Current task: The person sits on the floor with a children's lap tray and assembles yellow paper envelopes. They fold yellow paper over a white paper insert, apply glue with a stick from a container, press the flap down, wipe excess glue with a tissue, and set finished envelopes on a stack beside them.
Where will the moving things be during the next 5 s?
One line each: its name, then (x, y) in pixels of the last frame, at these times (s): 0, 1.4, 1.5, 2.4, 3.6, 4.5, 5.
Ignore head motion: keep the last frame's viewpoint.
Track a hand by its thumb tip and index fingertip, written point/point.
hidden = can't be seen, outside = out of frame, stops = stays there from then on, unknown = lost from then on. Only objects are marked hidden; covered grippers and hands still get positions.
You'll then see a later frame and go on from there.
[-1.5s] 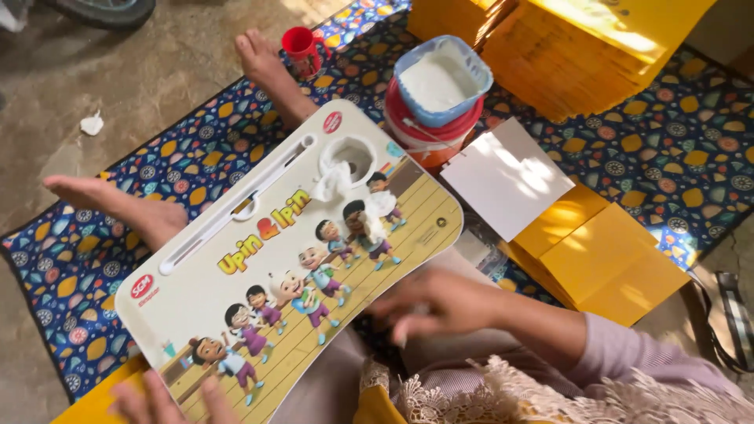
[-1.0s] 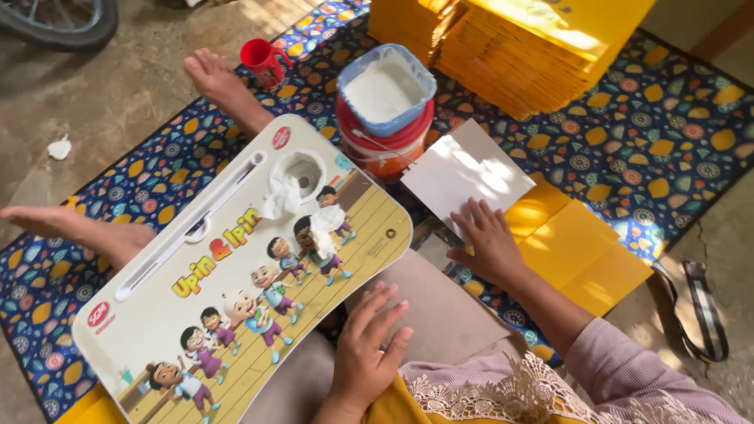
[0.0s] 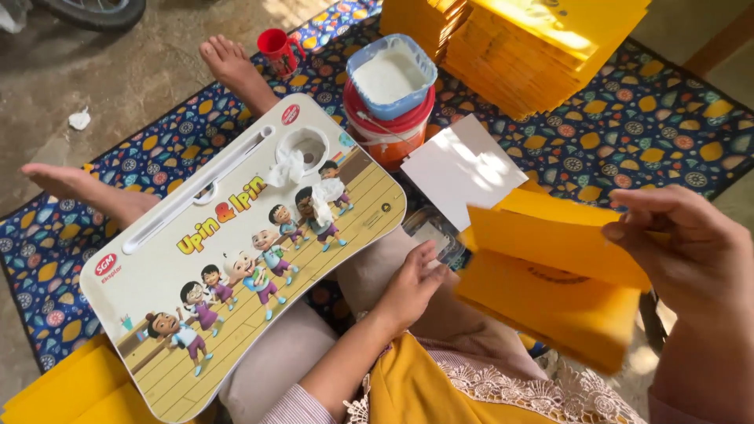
yellow folded paper blank with white inside: (554, 277) (238, 273) (236, 278) (243, 278) (231, 315) (256, 307) (249, 281)
white and grey card insert: (464, 171) (464, 171) (476, 168) (426, 131) (260, 216) (229, 288) (229, 399)
left hand: (443, 271)/(433, 244) (180, 351)/(183, 346) (183, 352)/(178, 327) (236, 321)/(231, 306) (203, 328)/(186, 305) (164, 355)/(155, 342) (209, 357)/(187, 329)
right hand: (613, 235)/(619, 203) (466, 211)/(465, 215) (474, 196)/(475, 194) (499, 213)/(489, 211) (316, 227)/(309, 222) (286, 301)/(267, 289) (294, 335)/(272, 342)

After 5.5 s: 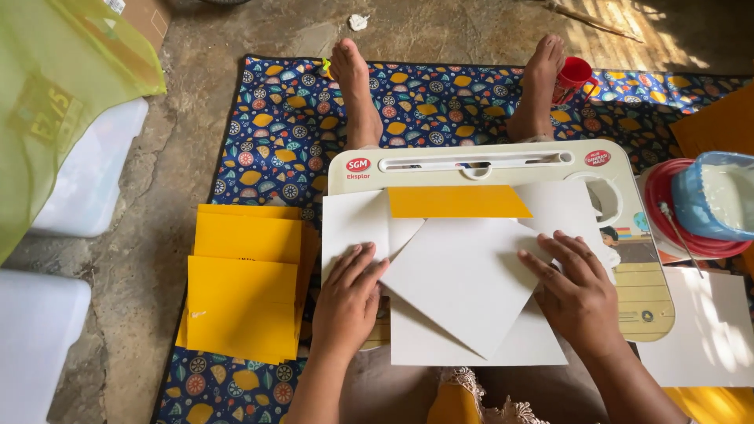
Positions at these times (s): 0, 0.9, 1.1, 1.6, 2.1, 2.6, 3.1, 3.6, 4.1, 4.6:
yellow folded paper blank with white inside: (459, 253) (460, 250) (463, 246) (460, 265) (454, 266) (447, 248) (428, 251) (446, 253) (454, 249) (454, 249)
white and grey card insert: (462, 280) (518, 182) (521, 354) (458, 243) (454, 245) (448, 237) (442, 242) (452, 258) stops
children's cartoon lap tray: (489, 241) (489, 241) (489, 241) (489, 241) (489, 241) (489, 241) (489, 241) (489, 241) (496, 248) (496, 288)
left hand: (378, 283)/(384, 261) (383, 282)/(383, 256) (384, 280)/(383, 255) (385, 286)/(381, 261) (380, 287)/(390, 259) (418, 223)/(404, 180) (411, 226)/(402, 185) (399, 210)/(380, 171) (310, 295)/(326, 283) (319, 368)/(331, 346)
right hand: (537, 285)/(523, 253) (591, 221)/(595, 213) (635, 298)/(618, 281) (490, 204)/(486, 197) (495, 246)/(486, 206) (484, 256)/(480, 231) (560, 261)/(576, 238) (583, 292)/(646, 247) (655, 275)/(659, 257) (665, 307)/(668, 287)

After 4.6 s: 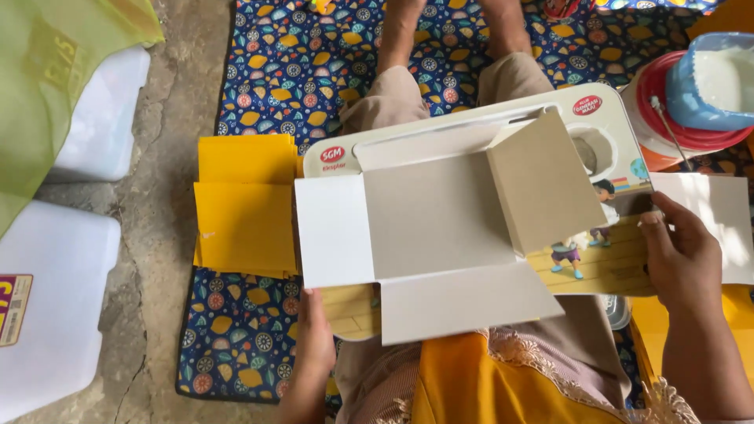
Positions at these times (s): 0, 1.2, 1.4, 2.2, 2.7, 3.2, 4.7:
yellow folded paper blank with white inside: (438, 221) (447, 226) (442, 219) (442, 209) (448, 209) (440, 216) (434, 205)
children's cartoon lap tray: (477, 212) (482, 195) stops
left hand: (307, 290)/(322, 274) (431, 234)/(414, 190) (413, 210)/(402, 156) (420, 216)/(366, 139) (426, 215)/(369, 138) (436, 217)/(456, 177) (471, 246)/(455, 179)
right hand: (651, 220)/(658, 201) (487, 225)/(484, 195) (485, 225)/(482, 197) (474, 246)/(482, 206) (484, 234)/(489, 205) (483, 231)/(486, 202) (511, 223)/(515, 206)

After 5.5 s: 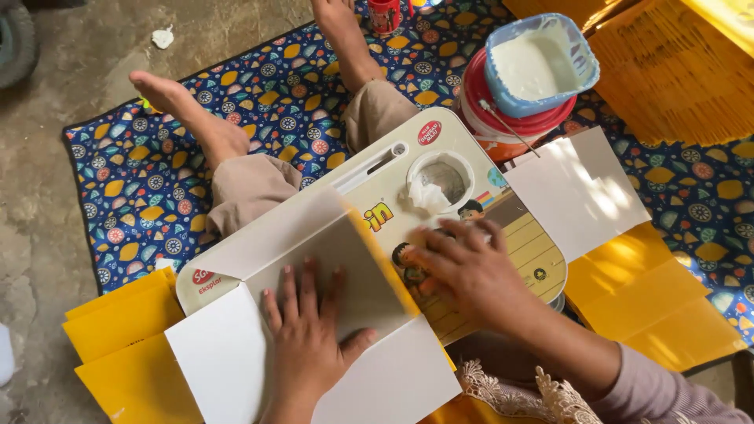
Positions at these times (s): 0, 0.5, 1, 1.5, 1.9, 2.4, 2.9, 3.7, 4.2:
yellow folded paper blank with white inside: (318, 312) (324, 301) (324, 297) (319, 299) (322, 291) (335, 288) (329, 306) (333, 321) (334, 321)
white and grey card insert: (324, 304) (328, 297) (327, 292) (324, 300) (327, 293) (342, 310) stops
thin glue applicator stick: (509, 127) (509, 127) (512, 122) (553, 73) (544, 75) (549, 78) (501, 206) (439, 199) (414, 210)
left hand: (376, 329)/(337, 271) (375, 331)/(337, 275) (372, 325)/(338, 271) (365, 298)/(342, 285) (372, 296)/(373, 247) (393, 289)/(415, 253) (422, 301)/(408, 258) (424, 313)/(413, 265) (426, 314)/(413, 266)
right hand: (421, 288)/(410, 248) (563, 165)/(563, 162) (522, 146)/(534, 123) (589, 91)/(590, 79) (578, 81)/(575, 75) (585, 88)/(580, 91) (533, 213)/(521, 209) (469, 213)/(465, 205) (447, 225)/(442, 217)

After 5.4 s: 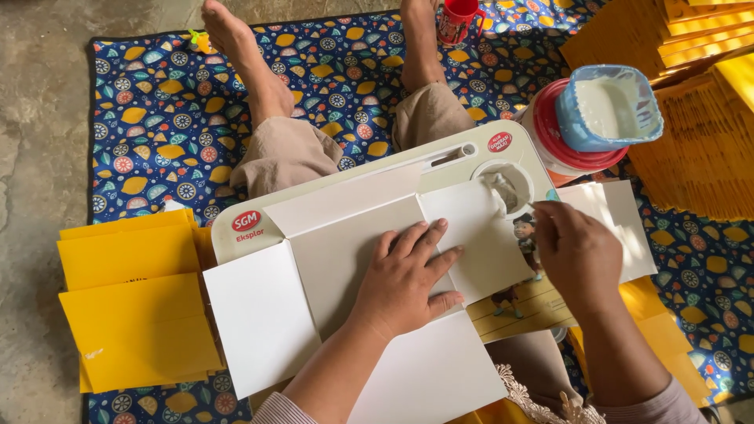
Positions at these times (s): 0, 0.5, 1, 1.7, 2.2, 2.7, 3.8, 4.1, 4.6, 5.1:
thin glue applicator stick: (518, 197) (502, 199) (538, 269) (504, 209) (542, 281) (497, 306) (513, 296) (536, 291) (520, 292) (460, 216)
right hand: (546, 218)/(544, 208) (534, 225)/(530, 217) (576, 289)/(573, 284) (531, 225)/(532, 226) (582, 307)/(574, 301) (534, 332)/(530, 324) (553, 318)/(546, 308) (571, 317)/(569, 307) (562, 314)/(554, 303) (495, 231)/(489, 226)

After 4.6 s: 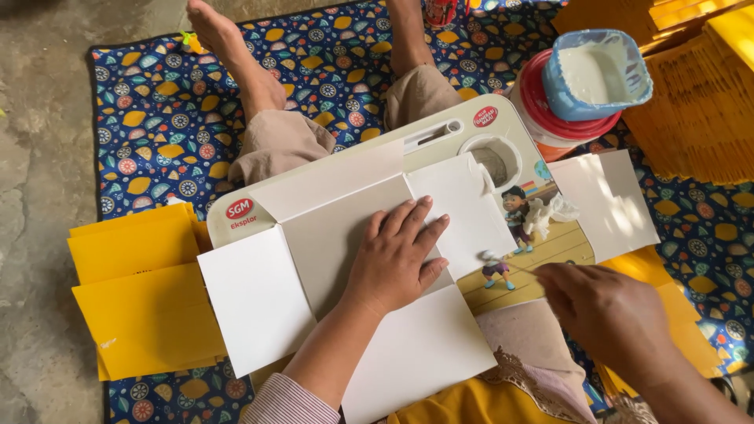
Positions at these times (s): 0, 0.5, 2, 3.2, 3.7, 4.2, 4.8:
thin glue applicator stick: (510, 265) (444, 192) (507, 169) (488, 269) (511, 225) (577, 207) (602, 95)
right hand: (552, 284)/(545, 274) (479, 205)/(473, 200) (535, 190)/(533, 177) (530, 293)/(522, 278) (548, 245)/(545, 235) (627, 226)/(616, 215) (628, 111)/(627, 103)

